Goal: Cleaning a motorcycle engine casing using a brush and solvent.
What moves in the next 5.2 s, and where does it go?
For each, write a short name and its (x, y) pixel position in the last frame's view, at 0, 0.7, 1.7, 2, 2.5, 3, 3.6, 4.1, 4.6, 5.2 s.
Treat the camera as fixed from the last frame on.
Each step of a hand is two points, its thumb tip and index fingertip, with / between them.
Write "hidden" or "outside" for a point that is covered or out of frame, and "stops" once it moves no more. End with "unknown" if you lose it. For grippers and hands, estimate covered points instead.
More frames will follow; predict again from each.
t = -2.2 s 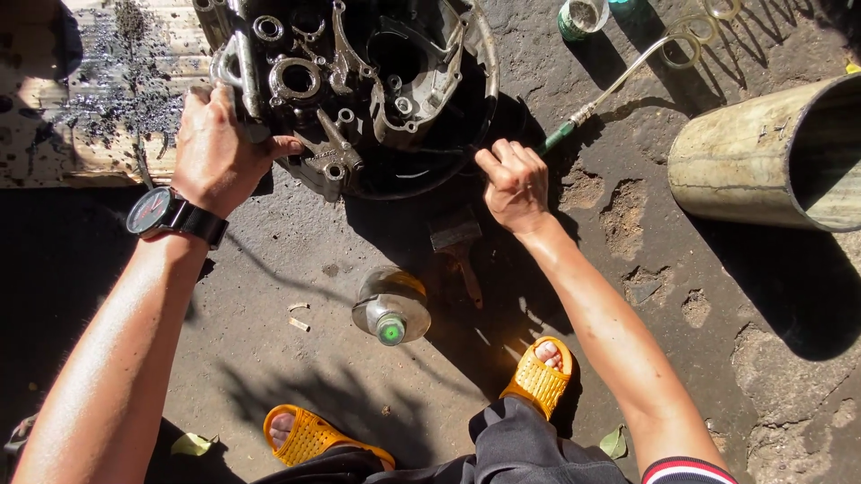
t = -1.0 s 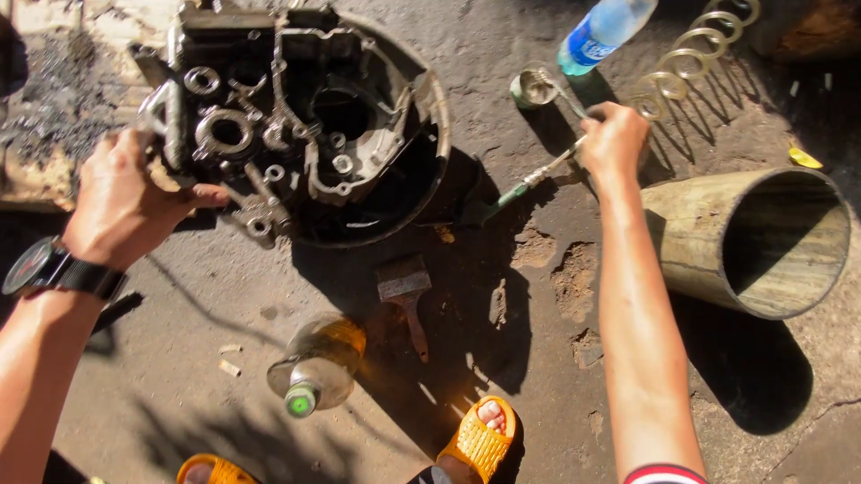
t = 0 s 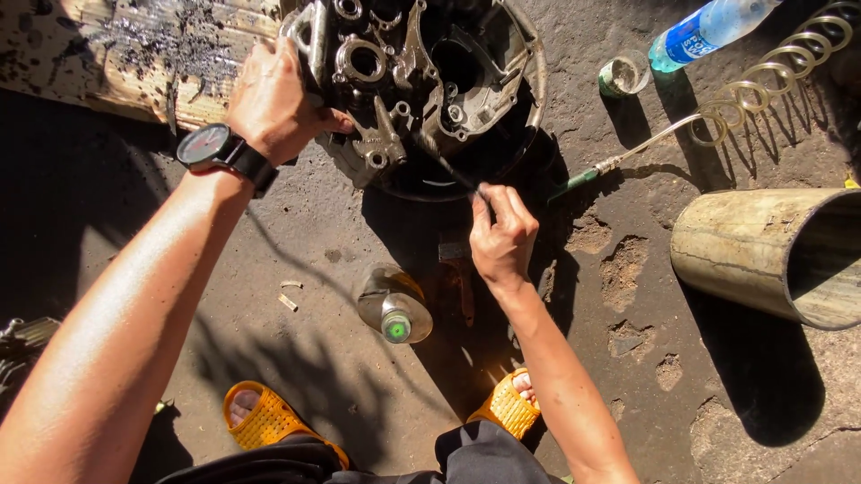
green-handled toothbrush: (455, 172) (437, 170) (437, 139) (412, 115) (394, 123) (425, 114) (431, 90) (437, 94) (416, 100) (421, 96)
metal engine casing: (404, 70) (396, 75) (391, 74) (385, 75) (375, 81) (383, 79) (391, 73) (390, 71) (402, 76) (416, 75)
left hand: (349, 131)/(285, 51) (348, 131)/(284, 55) (321, 88)/(296, 54) (327, 90)/(299, 54) (332, 92)/(300, 55) (339, 94)/(301, 53) (345, 95)/(314, 59) (356, 116)/(312, 64) (365, 121)/(309, 64) (361, 123)/(321, 72)
right hand: (479, 191)/(482, 189) (436, 200)/(443, 198) (481, 133)/(482, 130) (455, 95)/(473, 117) (435, 92)/(465, 115) (464, 69)/(464, 81) (466, 60)/(486, 76) (484, 68)/(490, 78) (446, 150)/(432, 127) (456, 145)/(436, 122)

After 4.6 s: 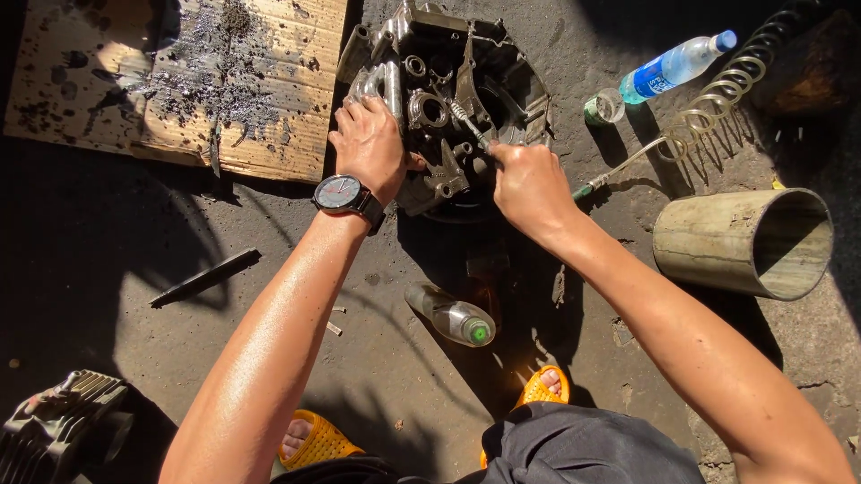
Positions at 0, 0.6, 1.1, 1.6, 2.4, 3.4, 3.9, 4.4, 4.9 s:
green-handled toothbrush: (474, 129) (475, 126) (429, 115) (431, 113) (611, 127) (440, 38) (451, 40) (429, 66) (411, 52)
left hand: (411, 150)/(363, 101) (401, 152)/(364, 108) (420, 165)/(363, 99) (390, 144)/(373, 122) (412, 173)/(366, 118) (375, 136)/(369, 123) (396, 150)/(371, 114) (422, 170)/(375, 119) (417, 164)/(377, 123)
right hand: (503, 170)/(486, 151) (508, 165)/(485, 147) (459, 150)/(443, 133) (464, 139)/(449, 127) (615, 142)/(620, 139) (479, 11)/(487, 22) (490, 22)/(499, 26) (453, 95)/(442, 78) (450, 90)/(428, 88)

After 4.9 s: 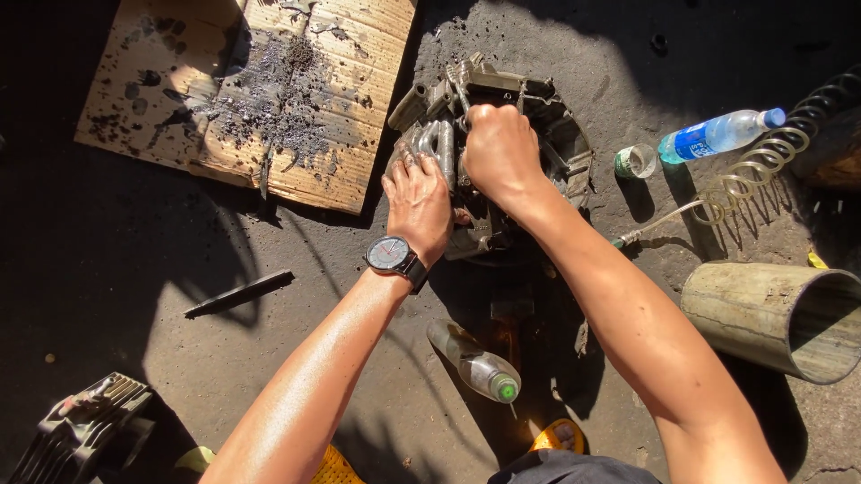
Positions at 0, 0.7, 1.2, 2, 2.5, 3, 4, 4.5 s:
green-handled toothbrush: (464, 98) (465, 80) (554, 127) (526, 87) (538, 96) (500, 101) (531, 99) (535, 133)
metal engine casing: (487, 159) (482, 153) (487, 156) (504, 155) (504, 152) (502, 160) (497, 156) (493, 161)
left hand: (456, 200)/(422, 159) (463, 210)/(422, 157) (457, 208)/(420, 131) (460, 218)/(421, 134) (457, 218)/(424, 134) (457, 219)/(421, 138) (454, 219)/(417, 139) (452, 216)/(414, 138)
right hand: (498, 137)/(476, 132) (480, 117)/(475, 117) (580, 141)/(579, 126) (556, 92)/(556, 94) (555, 106)/(554, 110) (521, 116)/(523, 111) (554, 121)/(550, 127) (561, 153)/(561, 158)

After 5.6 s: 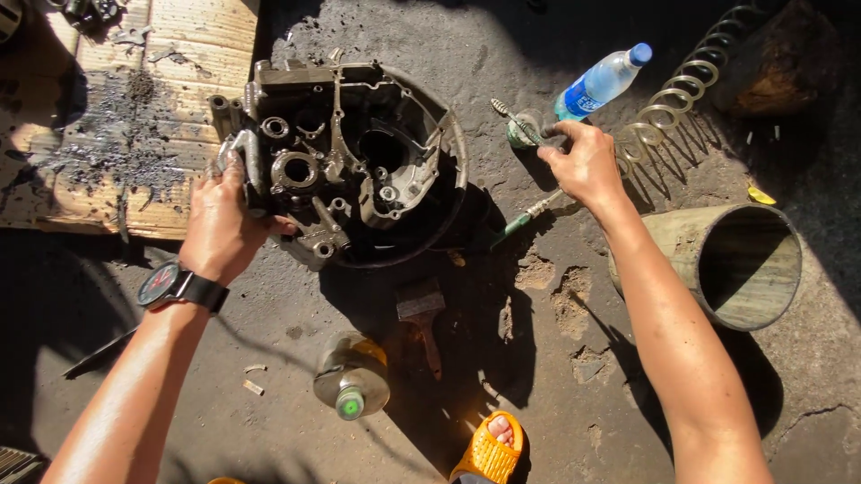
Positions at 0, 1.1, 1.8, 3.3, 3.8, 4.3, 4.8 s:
green-handled toothbrush: (523, 128) (514, 211) (384, 229) (372, 251) (369, 247) (339, 237) (326, 261)
metal engine casing: (334, 155) (335, 145) (339, 154) (347, 156) (346, 161) (356, 159) (341, 165)
left hand: (292, 231)/(243, 169) (301, 210)/(235, 152) (292, 195)/(236, 132) (313, 213)/(253, 152) (314, 209)/(259, 140) (324, 206)/(270, 140) (311, 200)/(265, 137)
right hand: (542, 147)/(547, 131) (524, 228)/(527, 217) (397, 263)/(399, 249) (404, 278)/(395, 252) (406, 260)/(389, 238) (378, 271)/(365, 250) (347, 262)/(358, 259)

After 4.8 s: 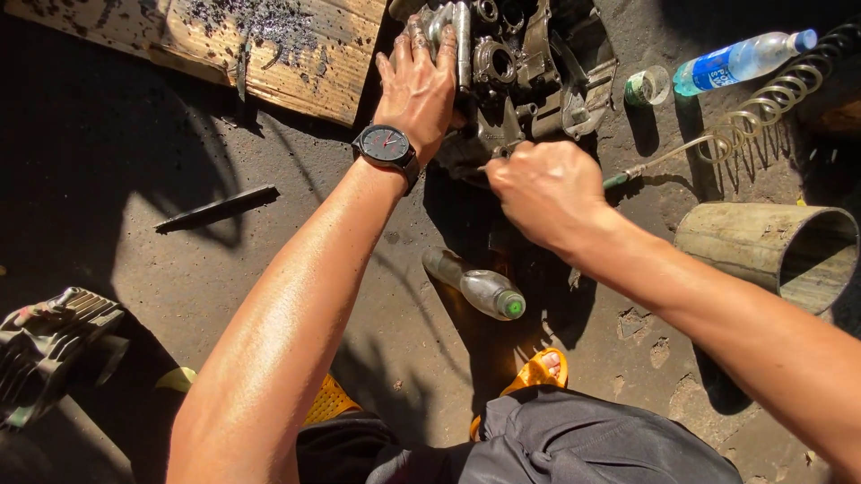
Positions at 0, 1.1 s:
green-handled toothbrush: (484, 167) (517, 138)
left hand: (451, 104)/(443, 15) (443, 93)/(462, 20)
right hand: (515, 172)/(519, 173) (561, 151)/(556, 146)

